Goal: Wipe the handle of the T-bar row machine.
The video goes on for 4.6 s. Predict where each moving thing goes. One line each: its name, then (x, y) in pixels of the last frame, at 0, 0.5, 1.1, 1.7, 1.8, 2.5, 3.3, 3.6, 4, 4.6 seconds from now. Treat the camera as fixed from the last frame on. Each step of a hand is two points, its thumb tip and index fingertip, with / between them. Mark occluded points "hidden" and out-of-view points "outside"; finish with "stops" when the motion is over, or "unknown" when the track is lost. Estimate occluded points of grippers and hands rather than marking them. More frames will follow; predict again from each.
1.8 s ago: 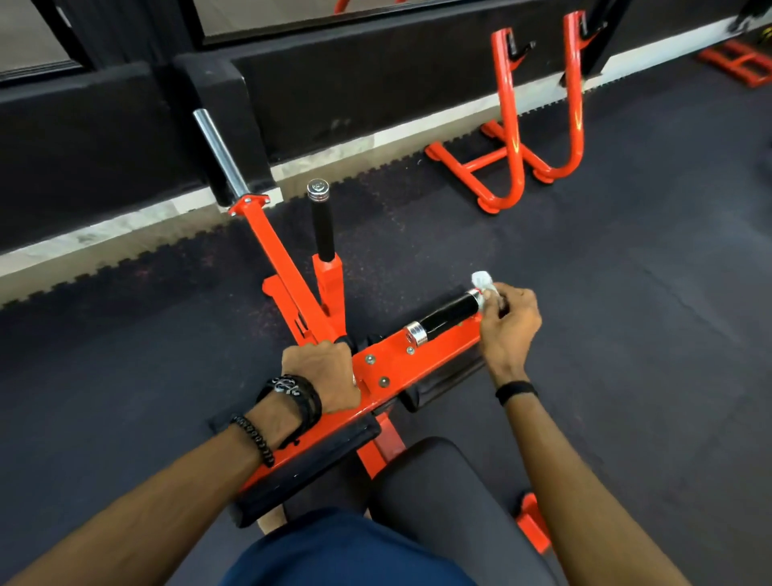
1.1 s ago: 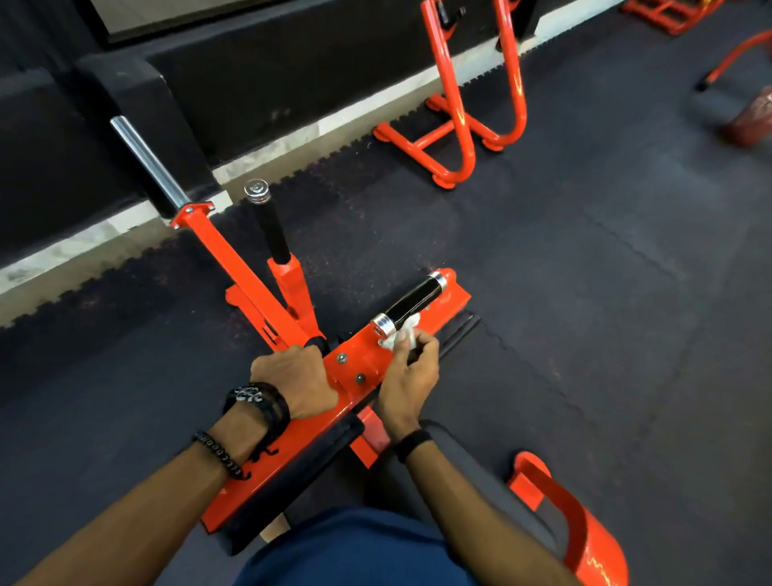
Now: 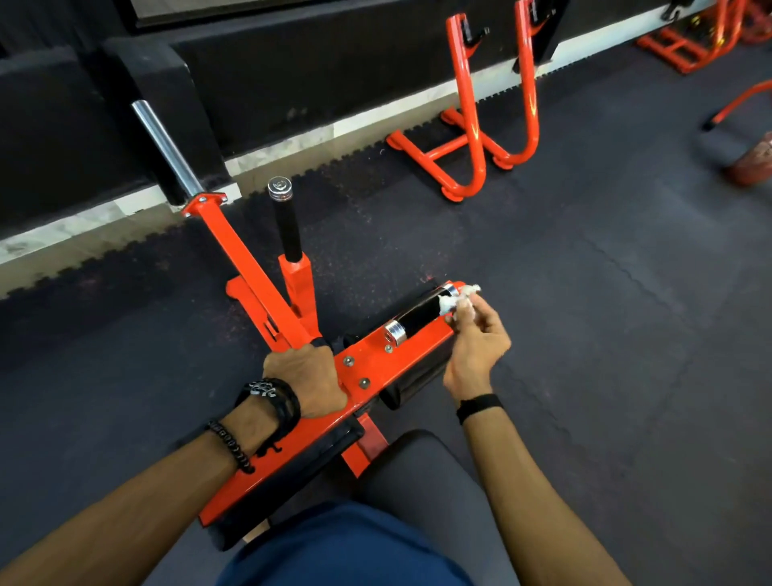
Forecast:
white crumpled wet wipe: (456, 300) (416, 287) (387, 308) (381, 334) (380, 339) (415, 365) outside hidden outside outside
left hand: (338, 386)/(327, 370) (336, 386)/(328, 369) (341, 383)/(330, 368) (345, 384)/(327, 369) (346, 384)/(326, 368) (356, 424)/(328, 382) outside outside outside outside
right hand: (461, 304)/(465, 298) (415, 300)/(416, 303) (395, 316)/(415, 308) (404, 310)/(414, 306) (374, 341)/(391, 334) (418, 372)/(415, 387) outside unknown

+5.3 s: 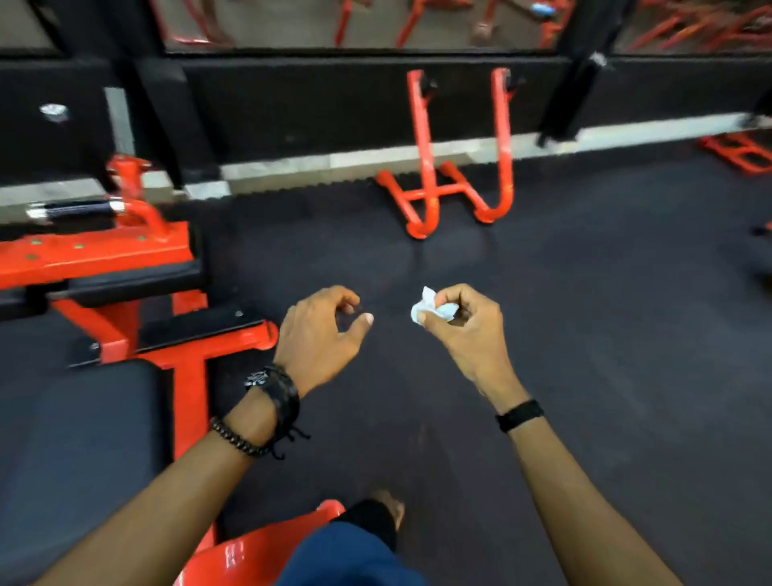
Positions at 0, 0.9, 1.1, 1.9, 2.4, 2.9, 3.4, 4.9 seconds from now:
white crumpled wet wipe: (431, 308) (271, 123) (242, 99) (102, 122) (72, 121) (118, 180) (97, 175) (86, 138)
left hand: (366, 309)/(356, 300) (229, 132)/(220, 143) (205, 110)/(199, 117) (48, 80)/(40, 98) (19, 79)/(23, 115) (15, 82)/(27, 107) (11, 80)/(28, 102) (8, 84)/(30, 113)
right hand: (417, 309)/(431, 310) (270, 124)/(276, 118) (237, 97)/(246, 101) (111, 119)/(106, 115) (68, 123)/(71, 120) (120, 182)/(117, 181) (97, 175)/(110, 177) (87, 141)/(88, 137)

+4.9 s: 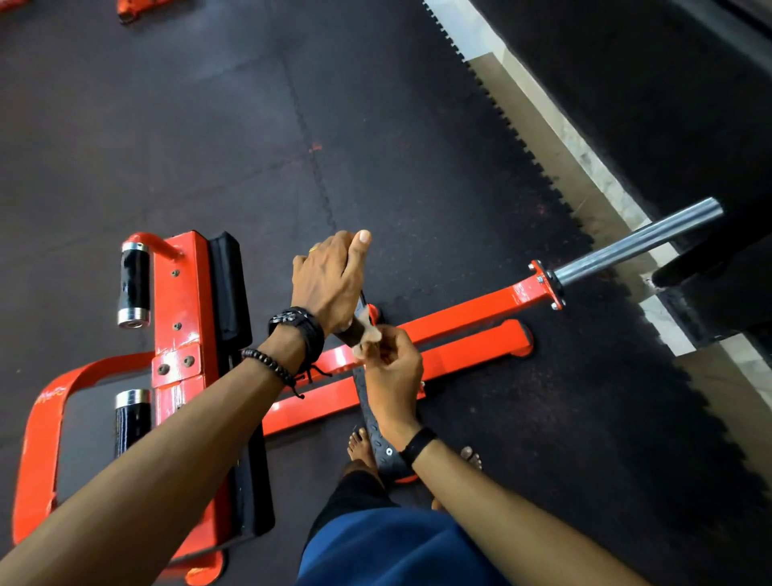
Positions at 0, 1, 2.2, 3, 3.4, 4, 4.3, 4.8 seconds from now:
white crumpled wet wipe: (367, 331) hidden (358, 334) (340, 344) (363, 359) (357, 362) (346, 360) (350, 358)
left hand: (361, 231)/(348, 267) (348, 228)/(343, 266) (306, 281)/(283, 287) (254, 356)/(277, 349) (330, 379)/(330, 375) (364, 366)/(347, 365) (362, 364)/(357, 362) (364, 353)/(369, 363)
right hand: (364, 333)/(366, 336) (367, 312)/(355, 315) (372, 335)/(369, 347) (330, 327)/(328, 339) (343, 345)/(354, 351) (302, 327)/(360, 354) (300, 310)/(326, 346) (304, 299)/(324, 329)

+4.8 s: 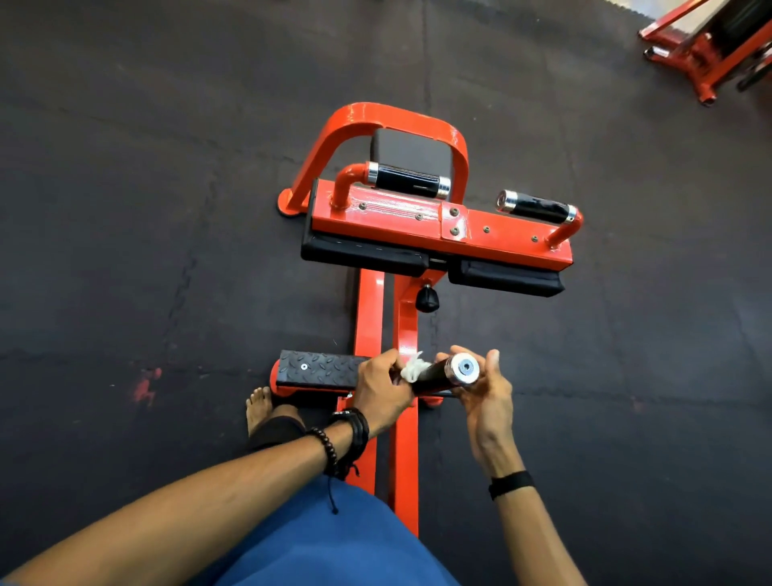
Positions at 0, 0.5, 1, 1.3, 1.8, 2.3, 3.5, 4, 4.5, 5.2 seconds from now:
white crumpled wet wipe: (415, 367) (420, 366) (420, 375) (430, 374) (447, 358) (428, 374) (418, 394) hidden hidden (413, 392)
left hand: (415, 382)/(403, 384) (424, 387)/(402, 381) (405, 385)/(406, 383) (415, 388)/(423, 391) (476, 336)/(488, 348) (512, 449)/(521, 467) (507, 458)/(496, 456) (507, 460)/(491, 451) (516, 453)/(494, 440) (533, 438)/(504, 421)
right hand: (489, 344)/(450, 352) (481, 369)/(453, 366) (446, 394)/(437, 396) (419, 390)/(423, 397) (437, 386)/(437, 388) (442, 389)/(435, 388) (428, 406)/(442, 398) (436, 409)/(447, 400) (439, 400)/(446, 399) (420, 394)/(423, 396)

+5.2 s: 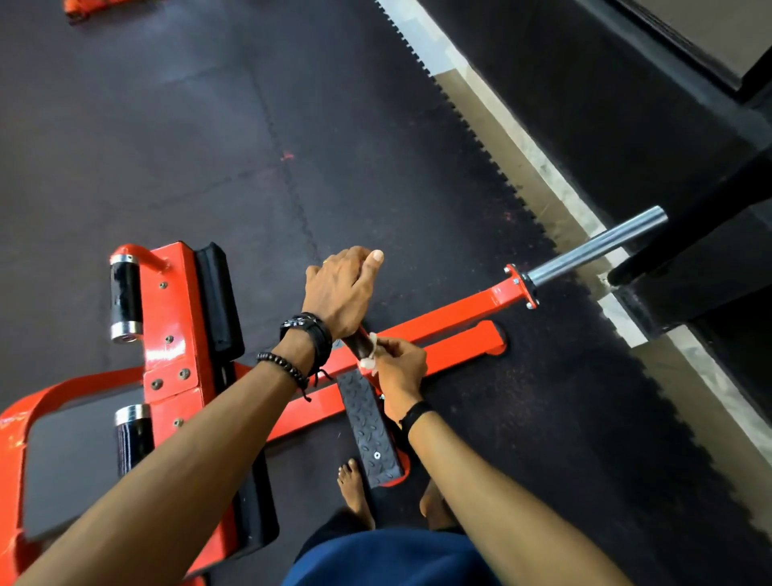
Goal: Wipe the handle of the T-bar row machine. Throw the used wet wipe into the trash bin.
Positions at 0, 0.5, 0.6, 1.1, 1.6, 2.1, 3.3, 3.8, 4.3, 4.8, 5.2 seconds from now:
white crumpled wet wipe: (370, 353) (396, 382) (415, 418) outside hidden hidden hidden hidden hidden hidden hidden
left hand: (375, 253)/(369, 275) (385, 295)/(383, 301) (390, 341)/(394, 323) outside outside unknown
right hand: (369, 346)/(371, 344) (400, 393)/(401, 374) (416, 423)/(418, 405) outside unknown

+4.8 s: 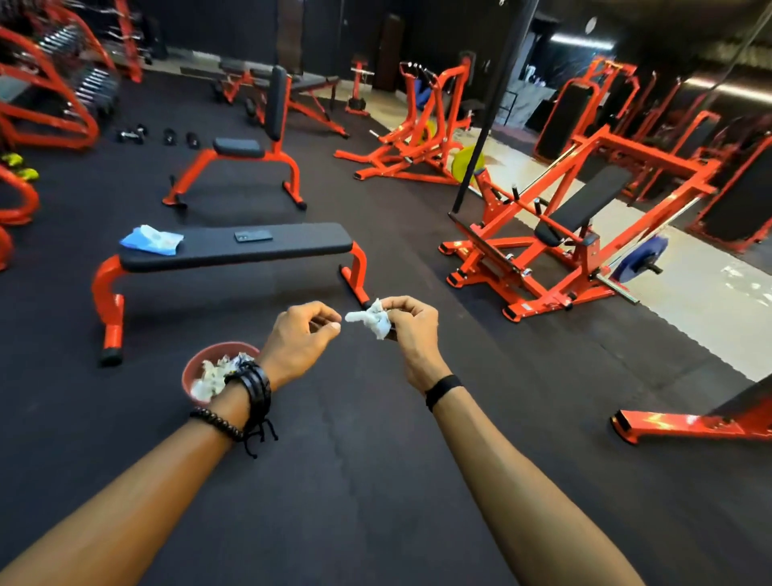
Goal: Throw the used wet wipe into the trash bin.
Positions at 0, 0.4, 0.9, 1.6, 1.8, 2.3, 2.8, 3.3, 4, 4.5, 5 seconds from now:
white crumpled wet wipe: (373, 319) (360, 234) (376, 164) (424, 165) (429, 166) (429, 170) (422, 183) (443, 197) (589, 240) (539, 231) (298, 254)
left hand: (335, 326)/(339, 324) (338, 240)/(340, 240) (357, 158)/(358, 160) (403, 155)/(403, 157) (409, 150)/(411, 155) (411, 156)/(411, 160) (401, 166)/(400, 169) (420, 185)/(420, 189) (575, 230)/(574, 235) (521, 226)/(517, 232) (265, 263)/(265, 269)
right hand: (387, 324)/(376, 313) (374, 238)/(363, 230) (396, 165)/(382, 155) (443, 164)/(431, 157) (448, 164)/(436, 157) (447, 168)/(436, 161) (436, 184)/(427, 177) (459, 200)/(451, 193) (611, 243)/(597, 235) (550, 231)/(537, 225) (313, 248)/(301, 247)

